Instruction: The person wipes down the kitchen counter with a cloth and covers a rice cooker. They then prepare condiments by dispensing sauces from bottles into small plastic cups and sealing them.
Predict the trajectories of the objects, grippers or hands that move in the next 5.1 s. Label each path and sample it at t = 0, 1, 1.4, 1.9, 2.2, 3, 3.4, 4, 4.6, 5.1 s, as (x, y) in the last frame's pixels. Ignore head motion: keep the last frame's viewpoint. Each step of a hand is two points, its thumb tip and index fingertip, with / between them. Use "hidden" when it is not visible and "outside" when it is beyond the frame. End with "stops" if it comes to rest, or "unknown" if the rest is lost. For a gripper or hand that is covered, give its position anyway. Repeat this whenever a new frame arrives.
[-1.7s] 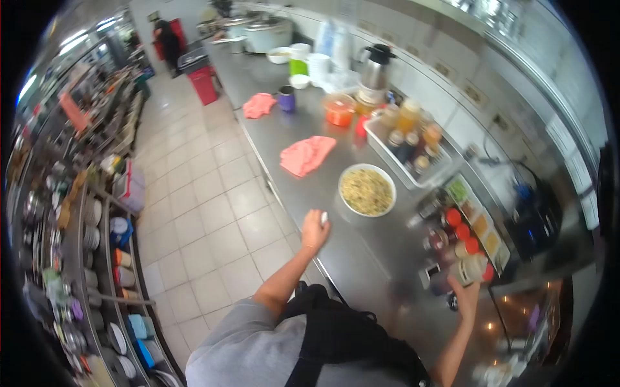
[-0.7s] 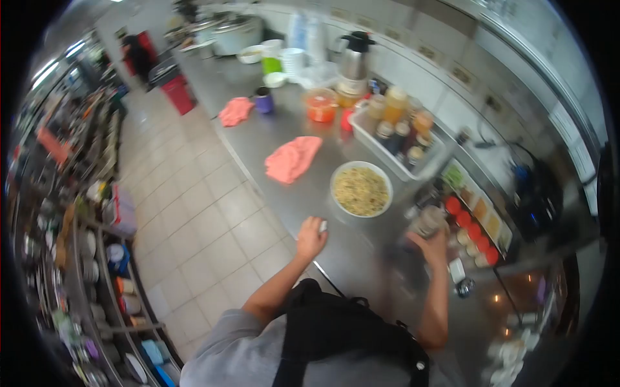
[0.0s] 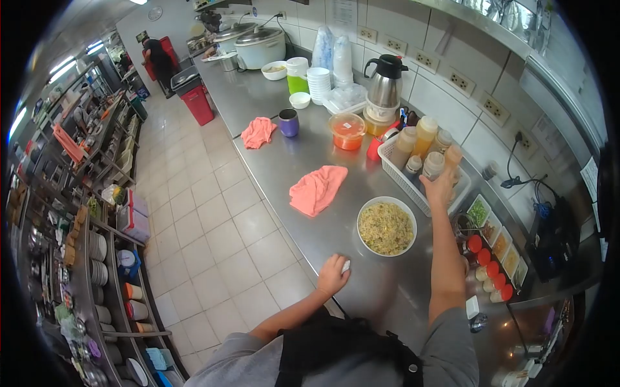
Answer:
small white dish of dark sauce: hidden (462, 307) (490, 324) (524, 326) (527, 310) (535, 315) stops
crumpled white tissue: (346, 266) (342, 262) (343, 266) (345, 274) (346, 275) (392, 290) (439, 352) (398, 302) stops
left hand: (347, 270)/(346, 260) (350, 270)/(351, 262) (351, 274)/(348, 264) (355, 282)/(351, 273) (358, 284)/(352, 273) (395, 301)/(405, 288) (434, 349)/(447, 346) (392, 311)/(405, 304) stops
right hand: (423, 177)/(448, 162) (449, 316)/(463, 303) (477, 330)/(489, 316) (511, 332)/(522, 321) (517, 315)/(527, 304) (515, 346)/(525, 340) (503, 334)/(509, 328) unknown

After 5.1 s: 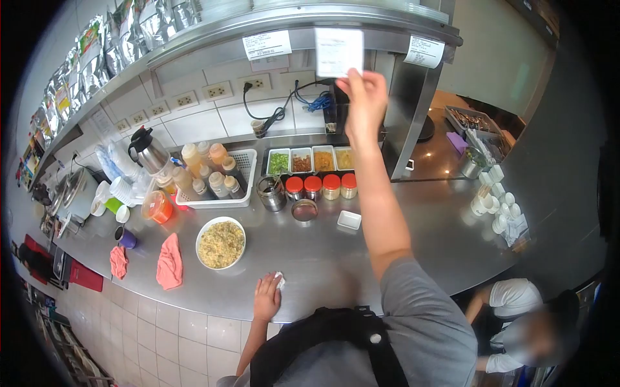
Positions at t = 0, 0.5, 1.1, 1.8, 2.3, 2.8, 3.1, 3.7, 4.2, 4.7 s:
crumpled white tissue: (280, 280) (275, 279) (263, 292) (272, 289) stops
white paper order ticket: (339, 52) (379, 44) stops
small clear sauce cup with hinged lid: (258, 125) (258, 125) (258, 125) (258, 125) (257, 129) (261, 127) (228, 157) (151, 244) (139, 244) (139, 244)
left hand: (278, 291)/(280, 277) (275, 291)/(275, 277) (186, 244)/(182, 233) (178, 275)/(177, 268) (134, 264)/(135, 258) (145, 242)/(146, 236) (162, 242)/(157, 230) (148, 253)/(148, 233) (136, 251)/(135, 238) (136, 250)/(137, 238)
right hand: (355, 70)/(359, 72) (384, 76)/(396, 77) (259, 288)/(259, 286) (253, 265)/(254, 260) (249, 123)/(253, 120) (253, 123)/(255, 121) (184, 185)/(184, 179) (143, 248)/(140, 242) (133, 251)/(125, 246) (135, 250)/(126, 244)

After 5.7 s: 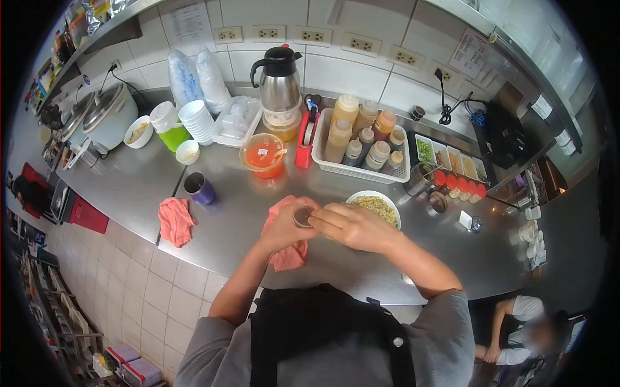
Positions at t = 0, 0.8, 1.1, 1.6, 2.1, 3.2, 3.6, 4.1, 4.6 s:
small clear sauce cup with hinged lid: (303, 217) (302, 214) (310, 216) (334, 208) (344, 206) (330, 209) (329, 210) (329, 216) (333, 209)
left hand: (318, 231)/(319, 212) (323, 228)/(316, 208) (327, 232)/(309, 199) (329, 224)/(329, 208) (327, 220)/(337, 213) (311, 228)/(322, 215) (309, 227)/(316, 218) (309, 227)/(313, 222) (320, 222)/(325, 203)
right hand: (331, 233)/(317, 218) (326, 225)/(317, 206) (321, 232)/(314, 198) (331, 225)/(333, 191) (332, 223)/(338, 189) (319, 222)/(328, 192) (319, 223)/(327, 194) (318, 229)/(323, 201) (321, 224)/(329, 194)

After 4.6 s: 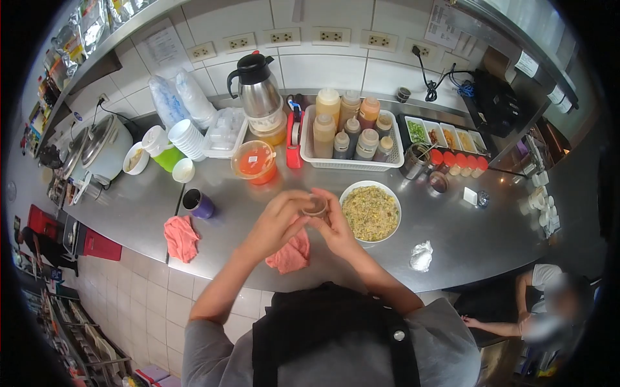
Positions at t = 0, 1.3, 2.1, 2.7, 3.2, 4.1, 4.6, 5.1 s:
small clear sauce cup with hinged lid: (315, 206) (291, 216) (290, 217) (291, 213) (287, 211) (285, 213) (281, 214) (287, 214)
left hand: (304, 220)/(306, 201) (277, 208)/(295, 198) (276, 210)/(293, 199) (285, 213)/(294, 196) (296, 225)/(292, 194) (296, 226)/(292, 200) (288, 228)/(288, 199) (291, 230)/(293, 200)
right hand: (308, 222)/(313, 192) (300, 224)/(296, 219) (304, 225)/(295, 220) (304, 222)/(296, 217) (301, 222)/(293, 216) (298, 226)/(290, 219) (292, 231)/(286, 222) (302, 234)/(293, 222)

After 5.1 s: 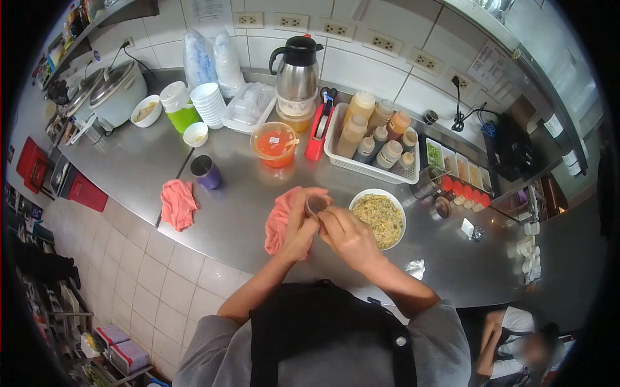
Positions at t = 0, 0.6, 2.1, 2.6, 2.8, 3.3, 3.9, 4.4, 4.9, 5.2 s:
small clear sauce cup with hinged lid: (316, 205) (315, 204) (313, 214) (344, 260) (354, 281) (281, 190) (287, 190) stops
squeeze bottle of light brown sauce: (352, 135) (352, 135) (352, 135) (352, 135) (352, 135) (357, 119) (365, 146) (375, 138) (378, 138) (366, 145)
left hand: (315, 221)/(324, 192) (315, 219)/(324, 193) (304, 208)/(318, 195) (264, 231)/(378, 204) (255, 243)/(354, 266) (253, 184)/(280, 166) (257, 184)/(281, 161) (258, 184)/(287, 161) stops
right hand: (326, 228)/(323, 214) (326, 228)/(325, 217) (333, 182)/(337, 178) (373, 136)/(374, 133) (360, 133)/(374, 122) (345, 124)/(371, 104) (346, 162)/(318, 145) (344, 160)/(309, 155) (345, 163)/(314, 154) (352, 161)/(321, 141)

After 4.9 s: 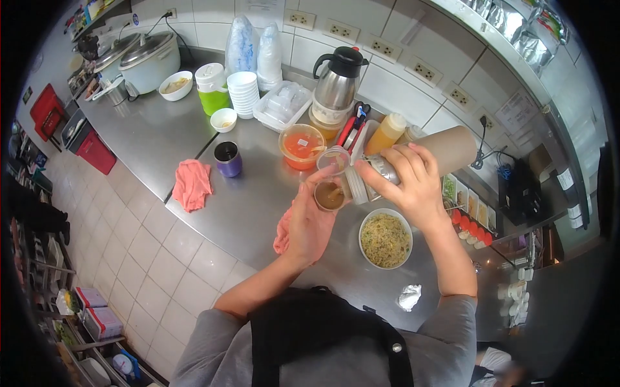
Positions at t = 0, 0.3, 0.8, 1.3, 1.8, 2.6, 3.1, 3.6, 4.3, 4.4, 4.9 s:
small clear sauce cup with hinged lid: (329, 195) (328, 195) (373, 303) (372, 272) (290, 212) (255, 238) (258, 239) (254, 236) (261, 219) stops
squeeze bottle of light brown sauce: (417, 163) (403, 167) (384, 143) (378, 154) stops
clear plastic bag: hidden hidden hidden hidden hidden hidden hidden hidden (268, 49) (271, 49) (290, 40)
left hand: (303, 182)/(333, 166) (302, 182)/(331, 168) (269, 249)/(401, 246) (284, 216)/(394, 224) (261, 194)/(298, 187) (254, 239)/(251, 230) (261, 246)/(248, 228) (261, 241)/(251, 222) (270, 51)/(275, 34) (267, 46)/(274, 36) (269, 12)/(274, 13)
right hand: (385, 180)/(362, 166) (389, 179)/(370, 155) (375, 142)/(401, 126) (375, 145)/(394, 133) (304, 213)/(300, 204) (259, 238)/(256, 230) (259, 237)/(257, 231) (252, 233)/(258, 225) (304, 225)/(307, 222) (305, 224)/(308, 222) (312, 202)/(329, 181)

